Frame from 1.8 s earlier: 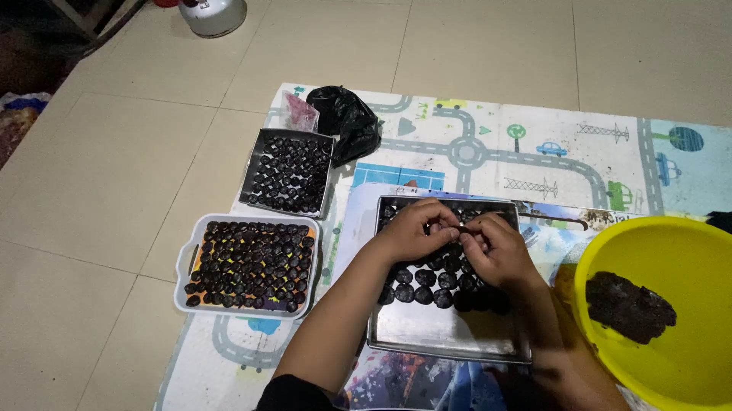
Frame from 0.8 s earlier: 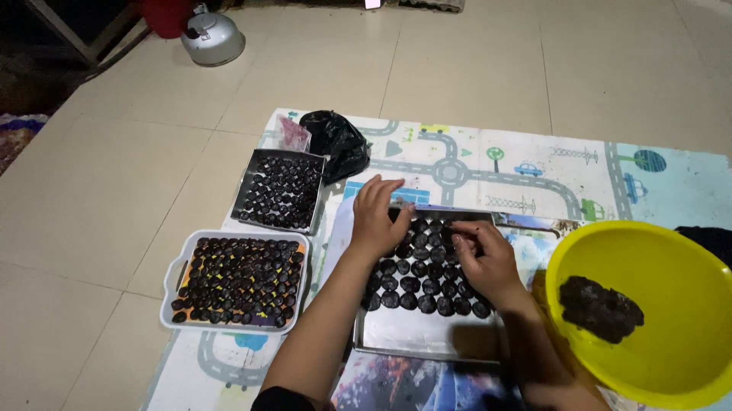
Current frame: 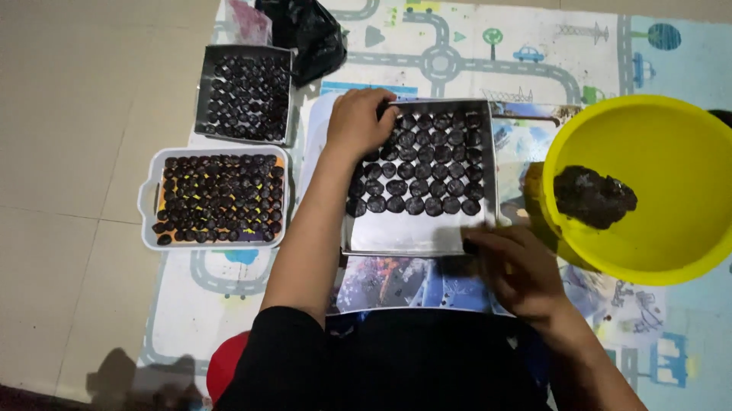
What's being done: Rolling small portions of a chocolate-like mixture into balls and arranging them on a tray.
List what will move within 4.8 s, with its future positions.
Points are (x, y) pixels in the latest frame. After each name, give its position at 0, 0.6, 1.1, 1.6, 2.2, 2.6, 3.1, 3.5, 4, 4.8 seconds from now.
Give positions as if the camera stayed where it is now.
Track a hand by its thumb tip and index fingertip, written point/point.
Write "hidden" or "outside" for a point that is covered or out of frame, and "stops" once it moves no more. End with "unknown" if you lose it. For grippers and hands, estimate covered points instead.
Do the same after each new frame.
small chocolate dough ball: (470, 244) (349, 224) (353, 229) (349, 222) (347, 229) stops
large lump of chocolate dough: (594, 196) (594, 196) (594, 196) (594, 196) (588, 198) (589, 200) (584, 197) (585, 203) (581, 207) (577, 205)
right hand: (485, 265)/(470, 236) (356, 231)/(354, 226) (356, 243)/(352, 221) (354, 229)/(352, 211) (602, 199)/(602, 173) (614, 220)/(598, 186) (593, 223)/(581, 171) (589, 218)/(571, 171) (583, 226)/(573, 178) (566, 227)/(568, 185)

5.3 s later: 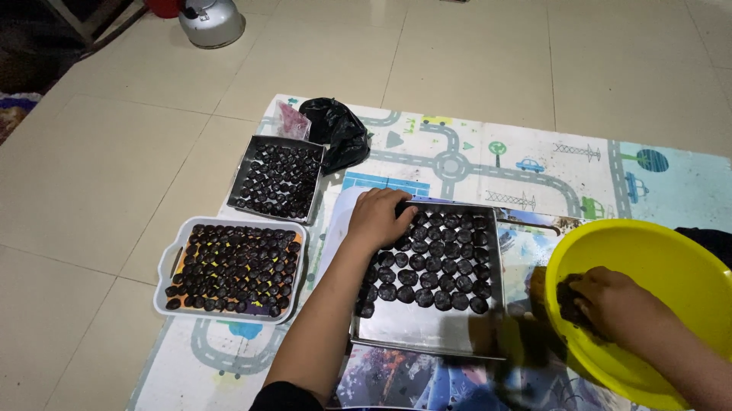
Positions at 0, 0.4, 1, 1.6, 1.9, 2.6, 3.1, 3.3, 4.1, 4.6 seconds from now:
right hand: (581, 304)/(575, 287) (589, 306)/(581, 302) (586, 318)/(573, 299) (604, 323)/(589, 295) (621, 327)/(591, 291) (616, 321)/(597, 293) (600, 313)/(596, 289) (576, 310)/(586, 290) (592, 318)/(576, 293) (590, 292)/(583, 285)

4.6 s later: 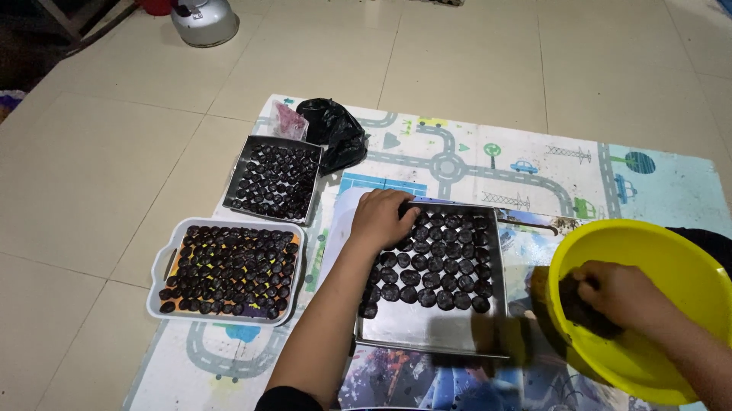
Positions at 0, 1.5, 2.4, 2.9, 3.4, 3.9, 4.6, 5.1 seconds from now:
small chocolate dough ball: hidden (453, 243) hidden hidden hidden (431, 228) (434, 223) (429, 230)
left hand: (414, 211)/(408, 200) (415, 210)/(413, 199) (414, 210)/(412, 200) (414, 211)/(412, 201) (415, 212)/(413, 202) (413, 214)/(412, 203) (431, 244)/(429, 196) (425, 240)/(426, 199)
right hand: (584, 289)/(577, 282) (447, 235)/(448, 229) (461, 213)/(459, 242) (446, 216)/(444, 254) (466, 212)/(467, 248) (425, 237)/(426, 216) (437, 225)/(432, 206) (429, 232)/(420, 216)

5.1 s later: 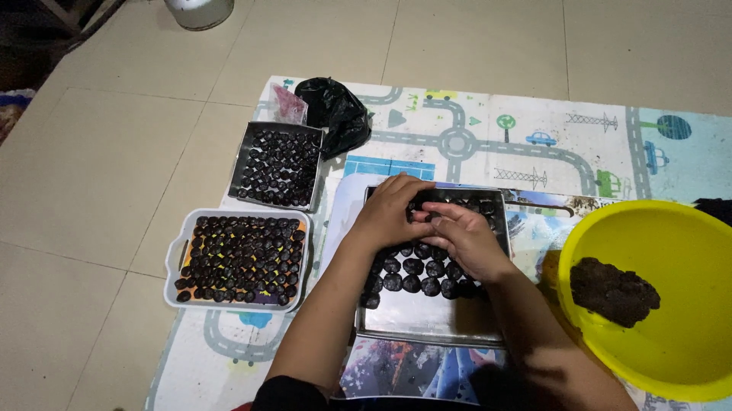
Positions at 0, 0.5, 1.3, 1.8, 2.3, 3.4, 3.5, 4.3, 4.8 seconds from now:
left hand: (432, 229)/(432, 186) (431, 225)/(432, 194) (435, 227)/(436, 195) (433, 217)/(438, 200) (434, 223)/(438, 208) stops
right hand: (436, 222)/(426, 205) (439, 218)/(426, 206) (440, 212)/(438, 205) (441, 210)/(436, 200) (442, 206)/(427, 211) (436, 208)/(426, 209) stops

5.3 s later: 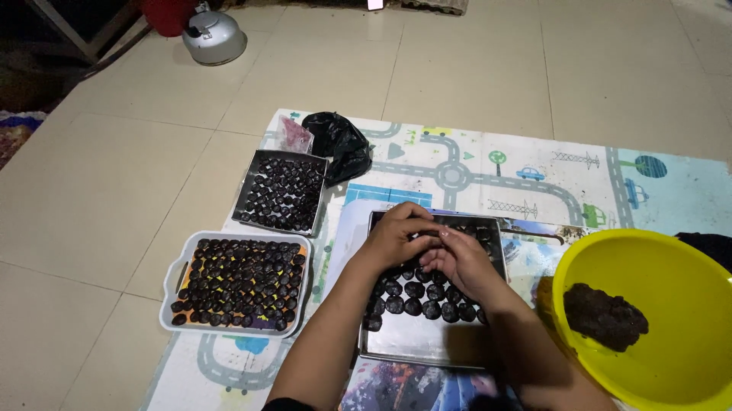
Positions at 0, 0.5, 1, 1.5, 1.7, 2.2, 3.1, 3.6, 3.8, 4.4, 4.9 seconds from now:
left hand: (430, 241)/(439, 229) (431, 243)/(438, 232) (435, 243)/(441, 228) (433, 247)/(440, 233) (434, 245)/(442, 226) (432, 247)/(440, 227) (428, 227)/(431, 233) (430, 237)/(424, 246) stops
right hand: (441, 231)/(425, 228) (436, 235)/(429, 229) (442, 230)/(426, 232) (432, 239)/(429, 235) (437, 231)/(424, 234) (433, 238)/(423, 240) (432, 247)/(433, 220) stops

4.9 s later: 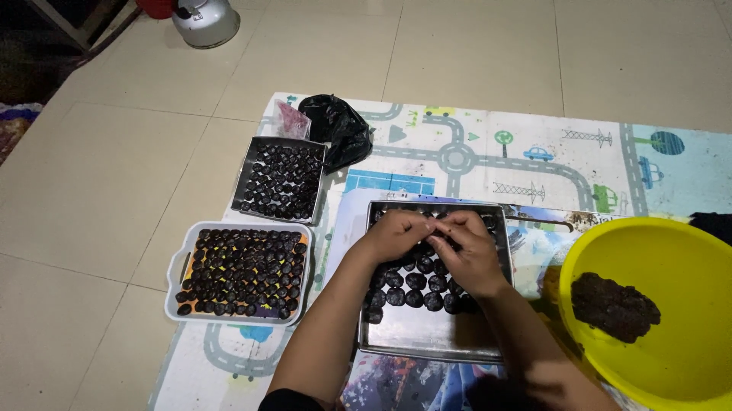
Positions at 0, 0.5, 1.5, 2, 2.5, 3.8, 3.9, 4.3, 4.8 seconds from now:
left hand: (429, 230)/(428, 240) (437, 232)/(437, 234) (436, 236)/(428, 238) (433, 231)/(427, 232) (435, 233)/(434, 234) (436, 232)/(429, 231) (436, 230)/(427, 234) (435, 227)/(434, 223) (435, 229)/(432, 231)
right hand: (431, 237)/(432, 220) (432, 237)/(431, 218) (432, 240)/(429, 216) (428, 242)/(428, 217) (429, 245)/(433, 213) (430, 239)/(428, 212) (431, 238)/(429, 214) (433, 237)/(437, 204) (431, 238)/(438, 206)

